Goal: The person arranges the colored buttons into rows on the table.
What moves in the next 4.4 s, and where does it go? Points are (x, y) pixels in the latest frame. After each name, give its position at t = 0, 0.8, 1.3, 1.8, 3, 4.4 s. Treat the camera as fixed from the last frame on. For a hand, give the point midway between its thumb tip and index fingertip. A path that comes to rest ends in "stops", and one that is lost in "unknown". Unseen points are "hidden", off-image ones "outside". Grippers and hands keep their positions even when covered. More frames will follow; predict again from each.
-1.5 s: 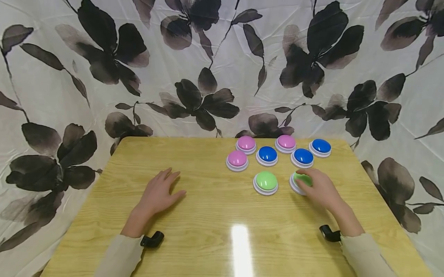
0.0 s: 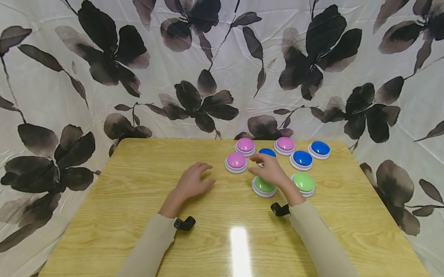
pink button with white base: (236, 162) (236, 162) (236, 161) (236, 161) (227, 162) (224, 164)
left hand: (207, 172) (216, 162) (221, 160) (223, 161) (216, 163) (213, 165)
right hand: (243, 163) (237, 161) (235, 161) (233, 161) (224, 162) (222, 164)

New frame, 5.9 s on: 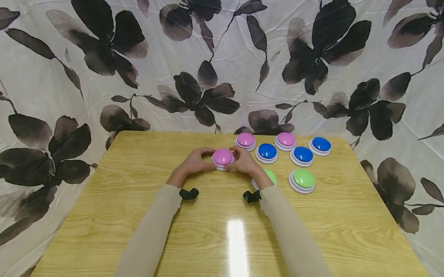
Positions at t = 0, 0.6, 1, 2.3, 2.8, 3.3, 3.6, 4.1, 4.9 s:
green button with white base: (267, 178) (267, 178) (267, 178) (267, 178) (265, 180) (265, 180) (264, 180) (256, 179) (229, 175)
left hand: (211, 158) (207, 153) (213, 162) (246, 175) (252, 177) (253, 177) (252, 177) (245, 176) (220, 172)
right hand: (220, 157) (235, 153) (248, 158) (263, 177) (261, 179) (261, 179) (260, 179) (253, 178) (228, 173)

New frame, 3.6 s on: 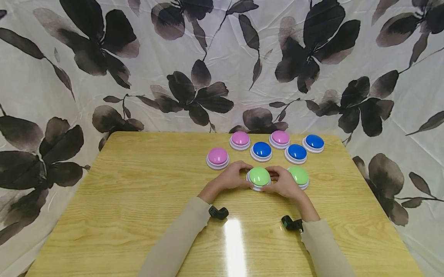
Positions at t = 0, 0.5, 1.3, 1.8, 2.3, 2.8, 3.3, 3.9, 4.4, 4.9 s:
green button with white base: (259, 178) (252, 176) (226, 171) (211, 167) (200, 161) (194, 156) stops
left hand: (247, 176) (240, 174) (215, 171) (200, 167) (191, 161) (184, 157) stops
right hand: (255, 177) (248, 176) (223, 172) (208, 168) (199, 161) (192, 156) stops

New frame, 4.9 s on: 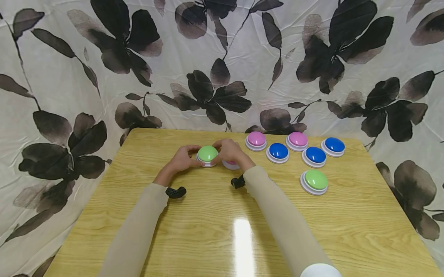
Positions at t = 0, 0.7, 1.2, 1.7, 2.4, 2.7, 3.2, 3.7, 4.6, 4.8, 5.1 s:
left hand: (199, 155) (199, 155) (198, 156) (198, 156) (198, 156) (199, 155) (196, 152) (199, 153) (229, 172) (233, 174) (237, 178)
right hand: (205, 155) (206, 154) (206, 154) (210, 148) (238, 141) (258, 141) (294, 148) (311, 161) (311, 179) stops

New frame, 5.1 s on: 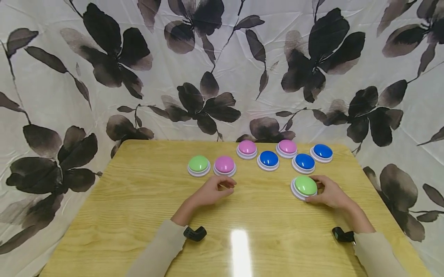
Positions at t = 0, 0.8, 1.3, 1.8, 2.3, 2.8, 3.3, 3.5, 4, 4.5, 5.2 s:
green button with white base: (304, 187) (295, 187) (281, 190) (267, 195) (266, 195) (264, 197) (261, 200) (257, 201) (238, 199) (220, 198) (196, 193)
left hand: (228, 186) (240, 190) (244, 192) (245, 192) (249, 194) (252, 196) (249, 198) (246, 200) (229, 199) (211, 198) (188, 193)
right hand: (298, 186) (290, 188) (275, 191) (262, 194) (261, 195) (260, 197) (255, 201) (251, 201) (234, 200) (218, 200) (196, 194)

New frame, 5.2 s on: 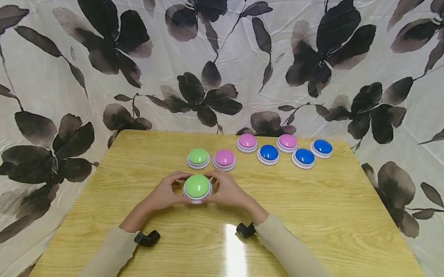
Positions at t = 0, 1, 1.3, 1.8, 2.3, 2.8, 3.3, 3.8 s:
green button with white base: (197, 188) (179, 169) (175, 165) (172, 158) (165, 156) (168, 155) stops
left hand: (188, 187) (171, 169) (166, 164) (164, 158) (158, 155) (161, 155) (164, 154) (164, 155)
right hand: (196, 188) (180, 168) (175, 163) (172, 156) (167, 155) (169, 154) stops

